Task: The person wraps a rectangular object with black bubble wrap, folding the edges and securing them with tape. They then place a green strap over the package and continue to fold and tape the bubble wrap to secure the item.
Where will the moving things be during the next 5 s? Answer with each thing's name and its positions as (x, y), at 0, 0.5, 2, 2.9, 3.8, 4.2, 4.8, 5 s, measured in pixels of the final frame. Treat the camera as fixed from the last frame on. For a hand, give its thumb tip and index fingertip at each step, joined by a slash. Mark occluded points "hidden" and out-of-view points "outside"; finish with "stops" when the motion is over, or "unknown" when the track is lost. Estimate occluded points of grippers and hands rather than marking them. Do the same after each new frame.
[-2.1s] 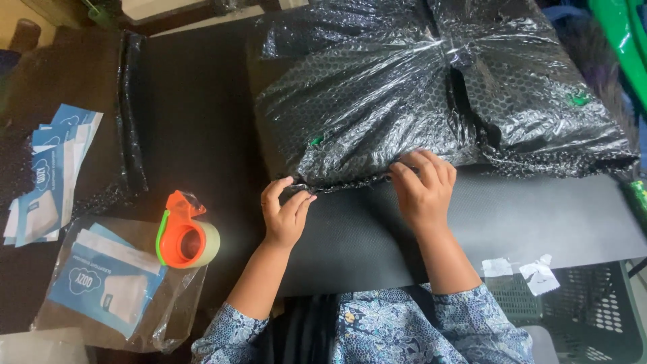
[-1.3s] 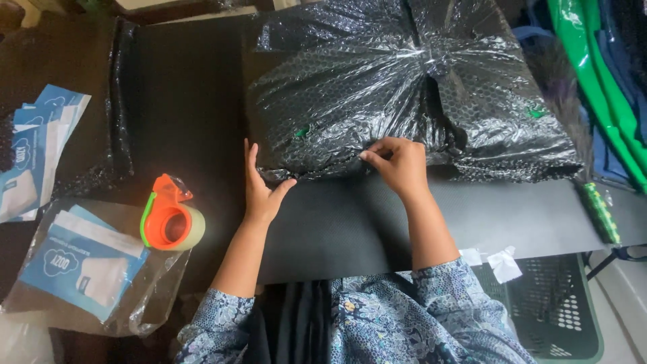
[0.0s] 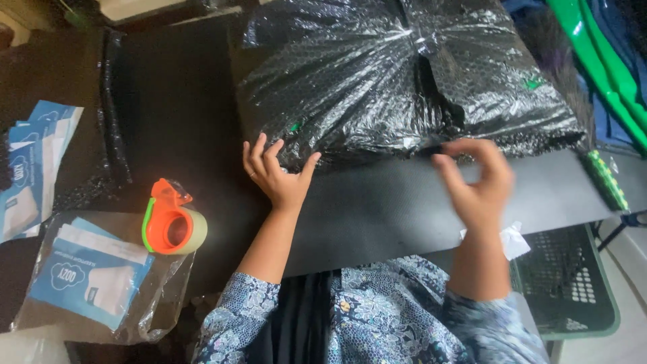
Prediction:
black bubble-wrapped package: (401, 69) (395, 72) (398, 62) (401, 63) (397, 63) (396, 62) (372, 74) (374, 83)
left hand: (318, 153)/(281, 143) (316, 150)/(280, 140) (317, 154)/(279, 139) (241, 181)/(226, 166) (280, 176)/(287, 176) (285, 168)/(279, 180) (245, 192)/(232, 169) (272, 197)/(271, 184)
right hand: (441, 153)/(451, 151) (539, 246)/(528, 250) (320, 164)/(323, 161) (425, 168)/(426, 143) (511, 182)/(508, 180) (512, 182)/(509, 180) (546, 168)/(567, 151) (519, 161)/(534, 140)

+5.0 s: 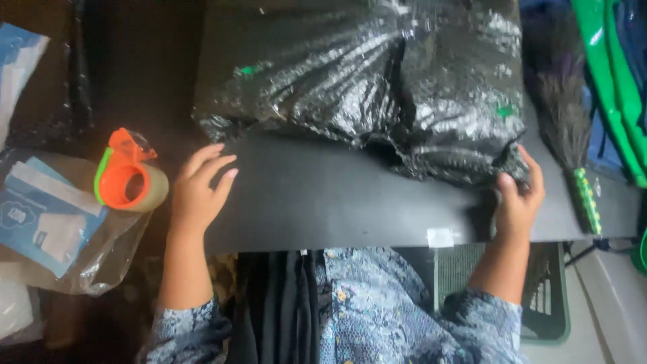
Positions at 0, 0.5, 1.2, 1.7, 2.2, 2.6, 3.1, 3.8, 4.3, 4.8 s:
black bubble-wrapped package: (369, 61) (351, 60) (365, 32) (371, 22) (371, 36) (376, 35) (372, 43) (377, 55) (395, 57) (377, 84)
left hand: (235, 168)/(235, 154) (388, 193)/(409, 189) (385, 193)/(378, 199) (407, 174)/(400, 177) (398, 160)/(396, 152) (390, 160)/(401, 149) (372, 170)/(375, 172) (379, 158)/(382, 155) (383, 162)/(382, 161) (424, 243)/(429, 244)
right hand: (498, 169)/(519, 150) (442, 227)/(451, 210) (388, 179)/(401, 170) (389, 196)/(392, 174) (413, 177)/(418, 176) (418, 162)/(440, 162) (417, 162)/(436, 162) (419, 165)/(437, 164) (421, 166)/(440, 165) (419, 163)/(443, 165)

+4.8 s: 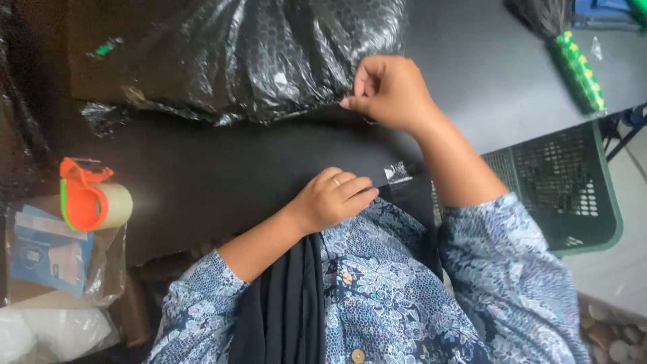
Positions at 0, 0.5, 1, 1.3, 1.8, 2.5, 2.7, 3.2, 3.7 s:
black bubble-wrapped package: (243, 30) (237, 6) outside (233, 6) outside outside outside outside outside
piece of clear tape: (397, 173) (360, 153) (322, 133) (312, 114) (317, 96) hidden hidden hidden hidden
left hand: (368, 190)/(372, 190) (392, 176)/(393, 178) (314, 143)/(314, 140) (303, 128)/(306, 129) (313, 132)/(325, 106) (318, 143)/(322, 111) (248, 138)/(250, 110) (152, 138)/(137, 113) (261, 187)/(240, 168)
right hand: (341, 104)/(364, 97) (348, 107)/(360, 99) (346, 107)/(359, 100) (346, 106)/(359, 97) (344, 107)/(357, 98) (331, 119)/(326, 97) (338, 109)/(331, 95) (384, 58)/(390, 13) (330, 108)/(331, 96)

